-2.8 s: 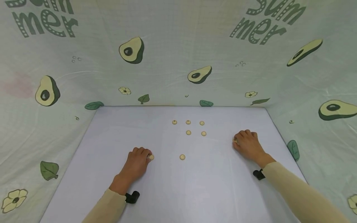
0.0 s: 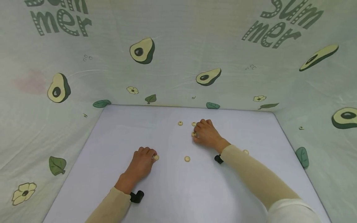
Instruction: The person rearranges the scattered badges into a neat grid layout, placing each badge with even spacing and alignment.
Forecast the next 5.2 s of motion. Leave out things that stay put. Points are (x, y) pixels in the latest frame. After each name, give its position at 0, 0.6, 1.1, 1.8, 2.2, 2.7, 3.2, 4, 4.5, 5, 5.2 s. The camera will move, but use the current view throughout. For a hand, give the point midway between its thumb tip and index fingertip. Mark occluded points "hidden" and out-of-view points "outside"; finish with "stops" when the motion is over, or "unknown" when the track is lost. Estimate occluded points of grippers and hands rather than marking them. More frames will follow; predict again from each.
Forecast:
round cream badge: (194, 134) (183, 134) (180, 134) stops
right hand: (197, 135) (186, 134) (182, 135) (181, 135) (183, 133) (200, 134) (226, 139) (252, 151) (252, 153) stops

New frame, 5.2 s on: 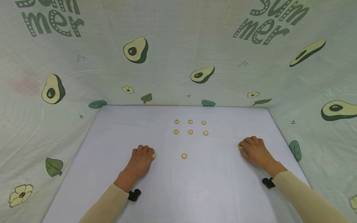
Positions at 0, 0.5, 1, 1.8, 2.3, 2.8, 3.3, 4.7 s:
round cream badge: (240, 147) (240, 148) (239, 148) (221, 141) (212, 140) (208, 142) stops
right hand: (244, 149) (245, 150) (243, 150) (225, 142) (216, 141) (212, 143) stops

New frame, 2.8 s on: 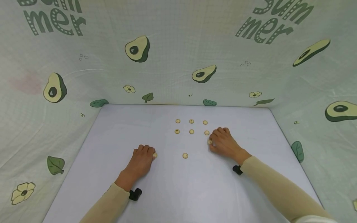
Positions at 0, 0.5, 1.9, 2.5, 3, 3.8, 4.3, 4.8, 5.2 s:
right hand: (213, 143) (212, 144) (211, 144) (197, 148) (186, 157) (188, 153) stops

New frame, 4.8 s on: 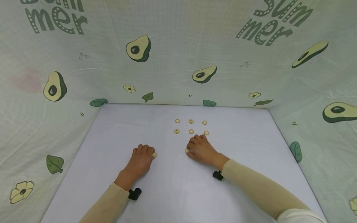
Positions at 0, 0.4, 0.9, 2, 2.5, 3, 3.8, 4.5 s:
round cream badge: (187, 151) (187, 151) (189, 146) (192, 143) stops
round cream badge: (155, 155) (155, 155) (155, 155) (155, 155) (155, 155) (155, 155) (155, 155) (166, 144)
left hand: (153, 157) (153, 158) (153, 157) (153, 157) (153, 157) (153, 158) (153, 158) (163, 146)
right hand: (189, 152) (189, 154) (192, 147) stops

